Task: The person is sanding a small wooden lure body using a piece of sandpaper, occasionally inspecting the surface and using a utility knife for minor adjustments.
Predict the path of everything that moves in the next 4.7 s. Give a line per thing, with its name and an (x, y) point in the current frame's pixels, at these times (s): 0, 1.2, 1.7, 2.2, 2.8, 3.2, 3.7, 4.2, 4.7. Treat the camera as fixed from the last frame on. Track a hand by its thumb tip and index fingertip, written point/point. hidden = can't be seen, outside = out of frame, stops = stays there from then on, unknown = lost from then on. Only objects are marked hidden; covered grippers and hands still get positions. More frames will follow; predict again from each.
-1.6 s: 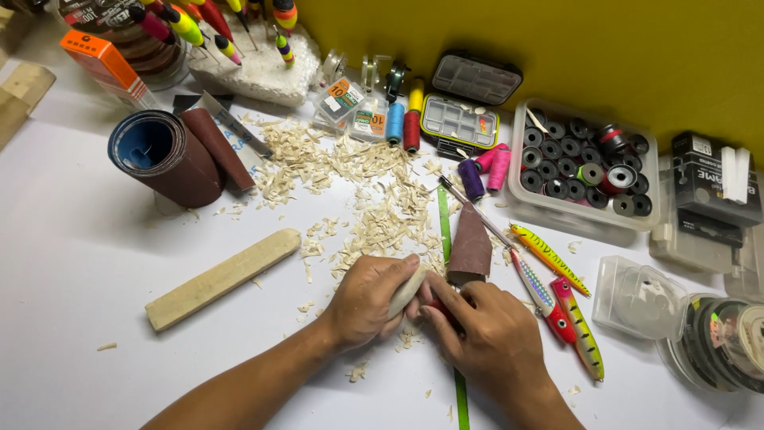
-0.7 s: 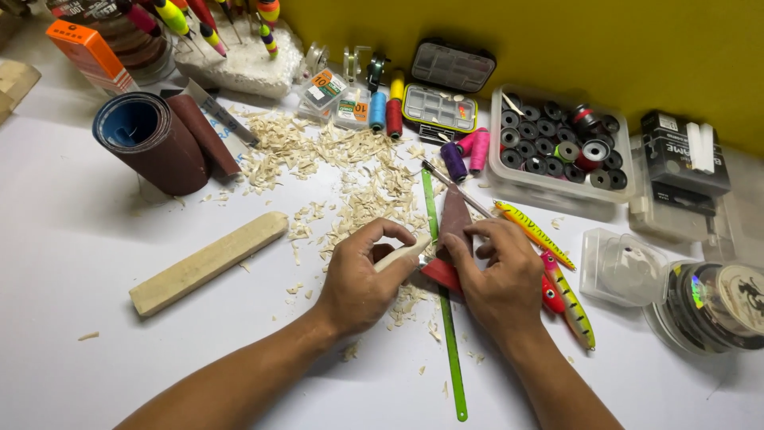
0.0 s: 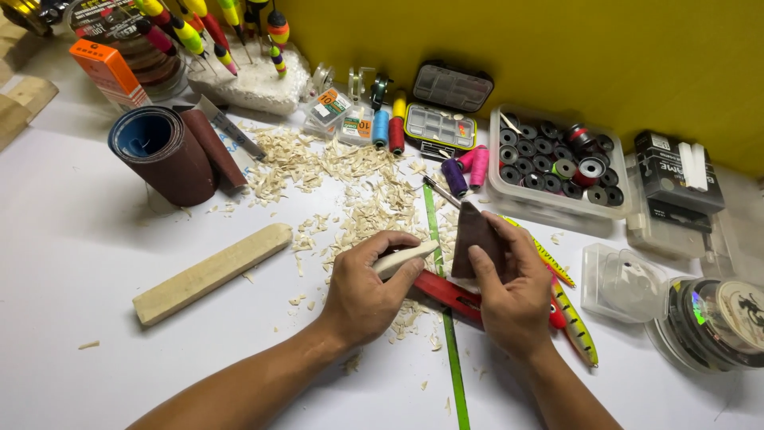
small carved wooden lure body: (402, 258) (403, 280) (406, 289) (433, 294) (397, 280) (405, 295) (443, 295) (436, 294) (403, 293)
folded piece of brown sandpaper: (475, 240) (458, 276) (464, 273) (464, 276) (462, 282) (467, 272) (462, 272) stops
left hand: (418, 261)/(420, 244) (432, 279)/(425, 278) (442, 286)/(432, 288) (444, 303)/(424, 313) (440, 276)/(425, 281) (446, 290)/(436, 296) (436, 306)/(426, 319) (443, 302)/(422, 315) (442, 288)/(428, 290)
right hand: (473, 250)/(482, 216) (451, 278)/(462, 258) (458, 273)/(471, 258) (464, 275)/(477, 266) (459, 283)/(473, 271) (461, 274)/(477, 264) (459, 273)/(472, 266) stops

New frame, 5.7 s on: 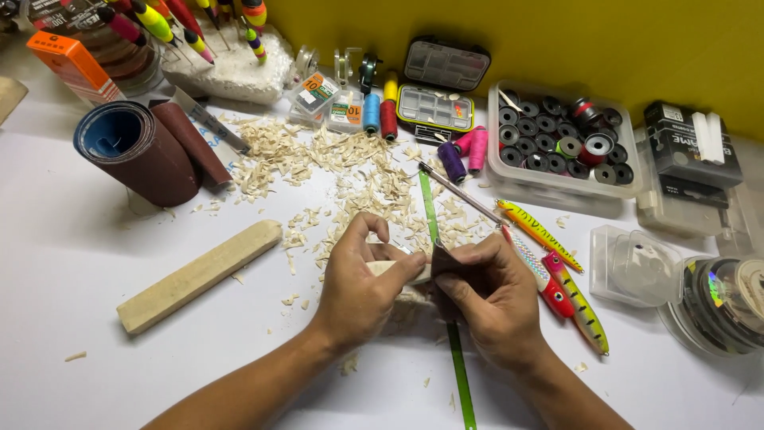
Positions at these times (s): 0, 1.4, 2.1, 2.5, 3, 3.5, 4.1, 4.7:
small carved wooden lure body: (392, 270) (420, 281) (427, 285) (421, 283) (427, 288) hidden hidden hidden
left hand: (422, 257)/(389, 244) (400, 262)/(384, 303) (403, 267)/(393, 303) (403, 260)/(392, 306) (412, 262)/(393, 308) (424, 273)/(400, 310) (429, 282)/(403, 311) (435, 295)/(400, 324)
right hand: (443, 281)/(461, 265) (440, 286)/(462, 281) (440, 276)/(474, 277) (435, 290)/(459, 280) (438, 281)/(475, 277) (448, 270)/(479, 279) (447, 266)/(472, 271) (446, 271)/(469, 275)

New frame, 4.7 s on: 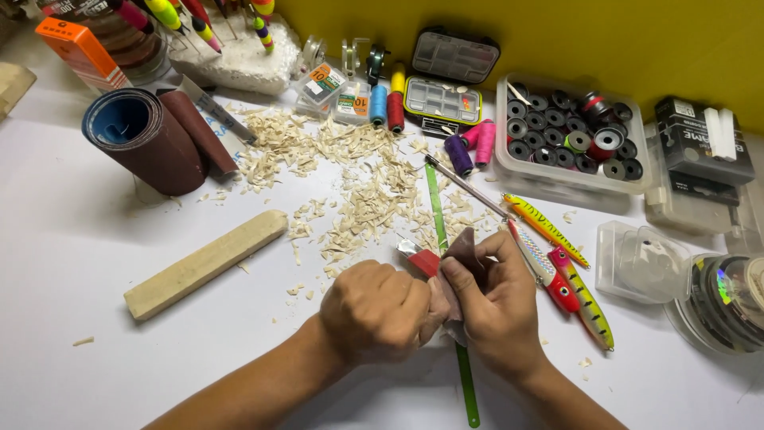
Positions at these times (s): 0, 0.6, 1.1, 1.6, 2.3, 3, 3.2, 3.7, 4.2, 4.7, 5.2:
small carved wooden lure body: hidden hidden (423, 282) (421, 276) (419, 266) (419, 278) (419, 281) (420, 289) (422, 292) (424, 296) (423, 269)
folded piece of brown sandpaper: (457, 272) (457, 274) (446, 280) (448, 276) (451, 264) (462, 275) (457, 270) (451, 295) (456, 268) (457, 303) (504, 249)
left hand: (438, 288)/(402, 316) (430, 278)/(402, 315) (409, 254)/(389, 301) (437, 304)/(393, 319) (392, 246)/(375, 286) (418, 267)/(398, 306) (430, 284)/(399, 317) (414, 266)/(386, 293) (421, 292)/(399, 320) (419, 270)/(388, 301) (414, 234)/(383, 282)
right hand: (449, 265)/(472, 269) (450, 269)/(474, 271) (442, 283)/(468, 272) (439, 264)/(460, 263) (432, 276)/(469, 243) (446, 271)/(456, 294) (439, 266)/(467, 295) (433, 302)/(439, 288) (440, 267)/(467, 294) (438, 303)/(446, 295) (490, 239)/(499, 221)

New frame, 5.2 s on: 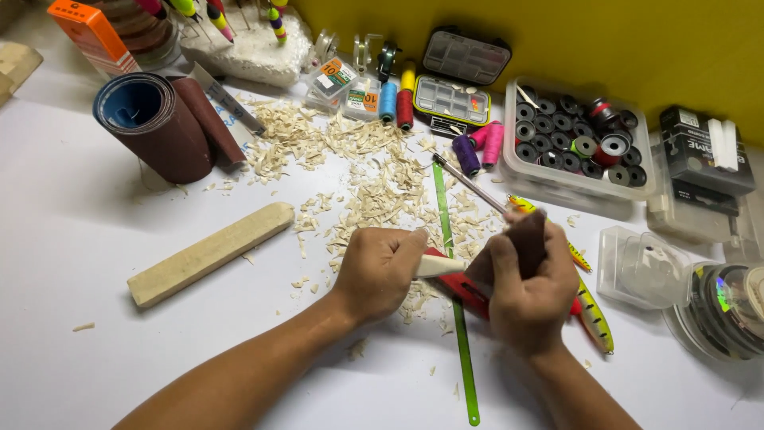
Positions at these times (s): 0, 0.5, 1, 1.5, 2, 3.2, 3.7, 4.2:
small carved wooden lure body: (432, 265) (424, 260) (432, 263) (427, 252) (422, 240) (386, 205) (387, 205) (392, 209)
folded piece of brown sandpaper: (513, 248) (478, 211) stops
red utility knife: (466, 290) (466, 290) (466, 290) (466, 290) (466, 290) (466, 290) (476, 251) (483, 253)
left hand: (424, 231)/(392, 277) (411, 233)/(399, 276) (407, 240)/(391, 280) (415, 221)/(404, 266) (438, 231)/(424, 226) (399, 207)/(396, 191) (400, 206)/(396, 190) (406, 208)/(403, 197)
right hand: (500, 238)/(510, 221) (424, 301)/(433, 253) (482, 242)/(475, 226) (461, 250)/(461, 236) (457, 248)/(465, 226) (443, 253)/(462, 241) (455, 249)/(467, 232) (474, 229)/(477, 222)

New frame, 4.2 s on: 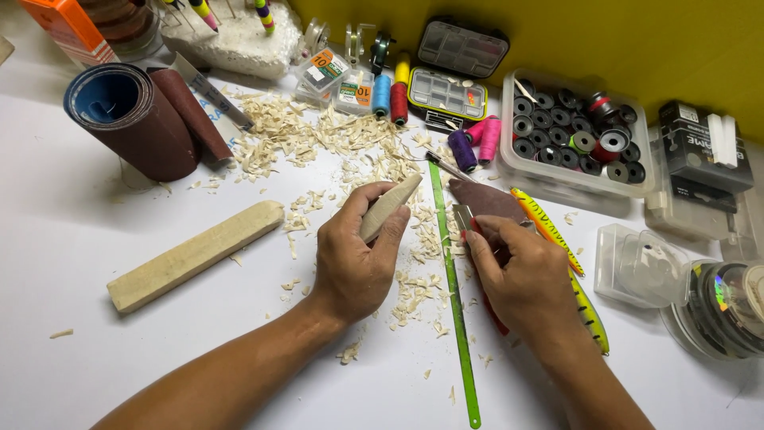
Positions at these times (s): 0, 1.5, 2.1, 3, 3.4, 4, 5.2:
small carved wooden lure body: (387, 208) (419, 251) (428, 268) (444, 268) (447, 263) (434, 262) hidden
folded piece of brown sandpaper: (486, 201) (456, 233) (460, 238) (470, 235) (474, 239) (464, 235) (470, 232)
red utility knife: (481, 253) hidden hidden hidden hidden (472, 220) (472, 220)
left hand: (402, 207)/(399, 195) (432, 261)/(439, 253) (444, 275)/(428, 275) (458, 278)/(438, 269) (450, 273)/(431, 284) (433, 247)/(417, 288) (446, 268)/(424, 283)
right hand: (472, 228)/(475, 220) (458, 250)/(456, 224) (458, 253)/(455, 264) (469, 247)/(479, 281) (474, 251)/(469, 257) (460, 254)/(456, 272) (460, 255)/(459, 265)

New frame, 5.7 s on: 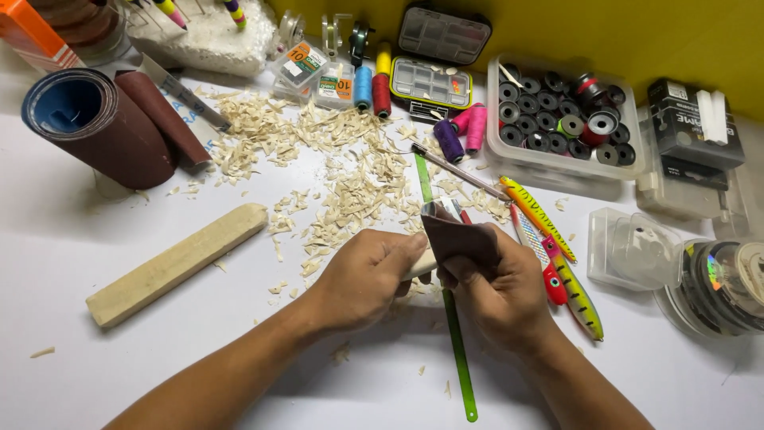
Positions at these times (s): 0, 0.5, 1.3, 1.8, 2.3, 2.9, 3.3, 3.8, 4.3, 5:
folded piece of brown sandpaper: (458, 240) (453, 224) (450, 222) (452, 222) (450, 239) (442, 252) (457, 245) (454, 230) (445, 249) (450, 225)
left hand: (416, 234)/(407, 291) (430, 264)/(412, 273) (420, 250)/(402, 270) (432, 265)/(407, 281) (409, 223)/(382, 273) (399, 236)/(388, 284) (406, 237)/(390, 279) (420, 255)/(402, 277) (403, 230)/(370, 264) (422, 256)/(398, 279)
right hand: (451, 256)/(448, 261) (443, 244)/(445, 259) (438, 246)/(441, 261) (438, 244)/(446, 266) (445, 257)/(444, 256) (438, 264)/(443, 271) (450, 261)/(439, 281) (444, 247)/(446, 286) (440, 263)/(431, 277) (440, 248)/(451, 282)

